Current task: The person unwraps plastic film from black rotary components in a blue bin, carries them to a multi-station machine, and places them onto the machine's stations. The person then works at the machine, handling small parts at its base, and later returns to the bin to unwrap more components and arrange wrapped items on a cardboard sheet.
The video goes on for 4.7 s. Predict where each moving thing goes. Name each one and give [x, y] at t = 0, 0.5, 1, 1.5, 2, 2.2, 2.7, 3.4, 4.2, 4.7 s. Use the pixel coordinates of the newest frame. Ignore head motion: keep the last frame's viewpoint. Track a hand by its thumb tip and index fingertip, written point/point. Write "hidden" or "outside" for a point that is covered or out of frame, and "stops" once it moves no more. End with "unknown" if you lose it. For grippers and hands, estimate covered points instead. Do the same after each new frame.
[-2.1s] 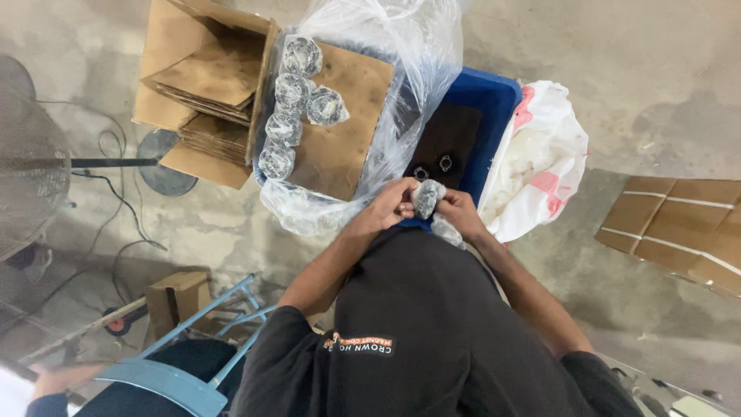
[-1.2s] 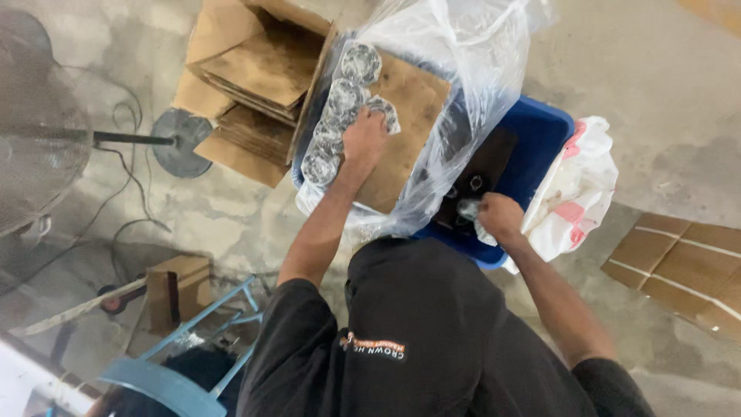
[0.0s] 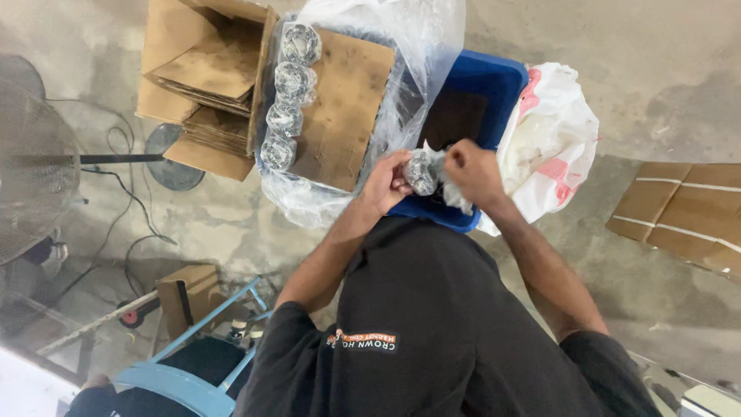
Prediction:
film-wrapped black rotary component: [300, 44] [300, 44] [309, 42] [395, 119] [435, 155] [453, 171] hidden hidden hidden hidden
film-wrapped black rotary component: [293, 81] [293, 81] [293, 81] [293, 81] [293, 81] [293, 81] [296, 81] [371, 114] hidden hidden
film-wrapped black rotary component: [285, 118] [285, 118] [285, 118] [285, 118] [285, 118] [285, 118] [285, 118] [285, 118] [288, 117] [355, 135]
bunch of crumpled plastic film: [456, 195] [457, 194] [431, 200] [430, 177] [476, 206] [468, 217] [433, 201] [416, 166] [439, 187] [399, 181]
left hand: [407, 154]/[406, 160] [392, 131]/[393, 131] [312, 39]/[305, 41] [376, 104]/[382, 109] [417, 145]/[417, 149] [447, 160]/[443, 158] [298, 72]/[292, 82] [359, 125]/[354, 122] [286, 119]/[283, 119] [337, 125]/[339, 129]
right hand: [450, 155]/[454, 154] [452, 186]/[455, 194] [433, 196]/[426, 173] [413, 144]/[418, 131] [472, 176]/[475, 175] [462, 192]/[468, 171] [420, 174]/[436, 190] [411, 132]/[413, 105] [437, 165]/[443, 164] [386, 148]/[381, 135]

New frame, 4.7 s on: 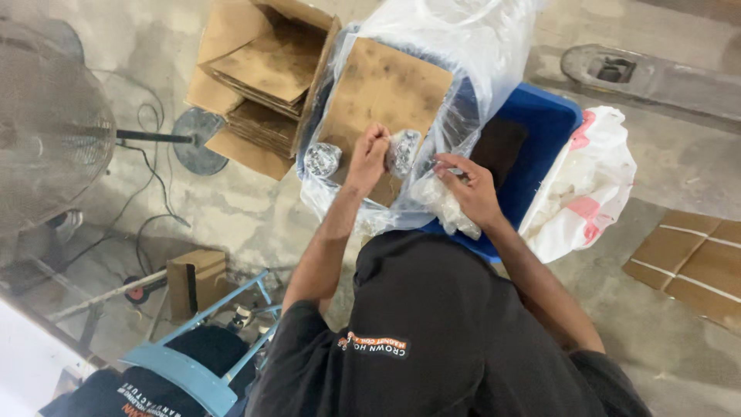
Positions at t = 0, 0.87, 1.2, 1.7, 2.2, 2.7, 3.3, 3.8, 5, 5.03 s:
film-wrapped black rotary component: [403, 152] [463, 216] hidden hidden hidden hidden hidden hidden hidden hidden
film-wrapped black rotary component: [322, 160] [322, 160] [322, 160] [324, 159] [413, 173] [462, 200] hidden hidden hidden hidden
bunch of crumpled plastic film: [447, 206] [476, 246] [472, 230] [465, 216] [449, 208] [477, 242] [501, 241] [691, 207] hidden hidden
left hand: [387, 140]/[388, 145] [468, 204]/[469, 211] [415, 197]/[412, 191] [329, 154]/[327, 155] [399, 161]/[399, 168] [448, 193]/[444, 197] [476, 196]/[473, 199] [436, 192]/[436, 189] [470, 228]/[469, 229] [475, 229]/[474, 230]
right hand: [439, 173]/[436, 159] [476, 230]/[477, 219] [472, 219]/[479, 216] [462, 190]/[461, 183] [432, 188]/[433, 171] [475, 206]/[467, 202] [513, 210]/[509, 210] [668, 209]/[672, 203] [583, 225]/[586, 216] [588, 239]/[592, 230]

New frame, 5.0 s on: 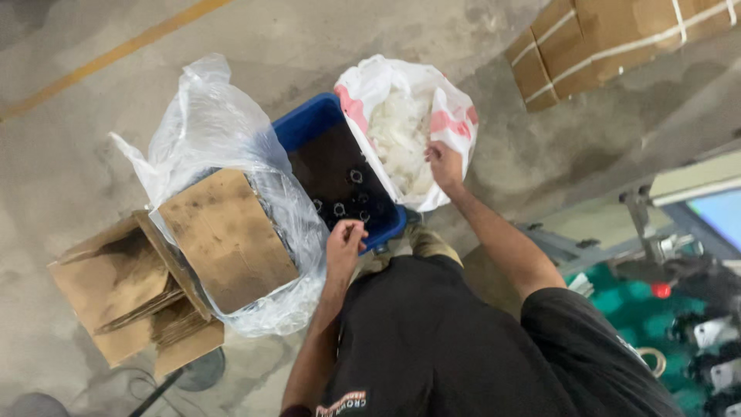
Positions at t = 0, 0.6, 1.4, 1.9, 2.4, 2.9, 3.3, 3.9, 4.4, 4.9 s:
short lever with red knob: hidden [660, 287] [682, 265] [673, 271] [667, 276] [694, 297] [696, 316] stops
left hand: [360, 226]/[362, 225] [483, 248]/[480, 247] [681, 255]/[678, 247] [656, 253]/[663, 247] [647, 245]/[647, 243] [678, 263]/[674, 261] [657, 348]/[661, 340] [564, 374]/[566, 364] [577, 371]/[596, 361] [578, 337]/[582, 316]
right hand: [428, 149]/[424, 141] [619, 396]/[623, 390] outside outside outside outside outside outside outside [633, 373]/[644, 362]

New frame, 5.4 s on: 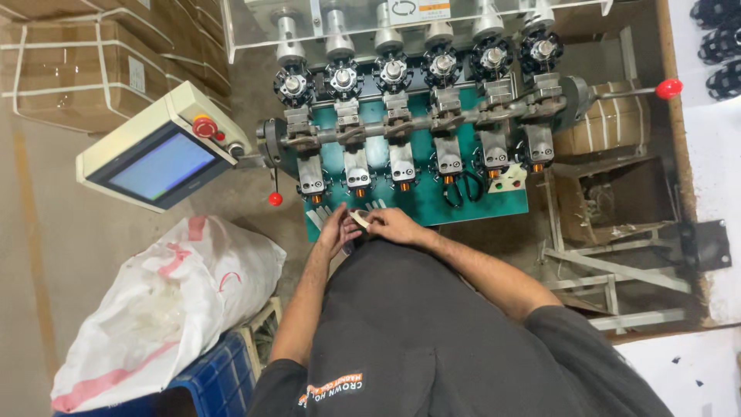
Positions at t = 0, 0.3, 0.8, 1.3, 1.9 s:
roll of masking tape: [360, 220] [373, 231] [386, 257] [379, 245] [382, 250]
left hand: [348, 195]/[365, 203] [370, 219]/[371, 218] [368, 206]/[357, 197] [381, 231]/[375, 228] [371, 214]/[364, 210]
right hand: [363, 227]/[362, 222] [371, 238]/[370, 231] [382, 247]/[387, 242] [374, 237]/[382, 231] [379, 232]/[375, 233]

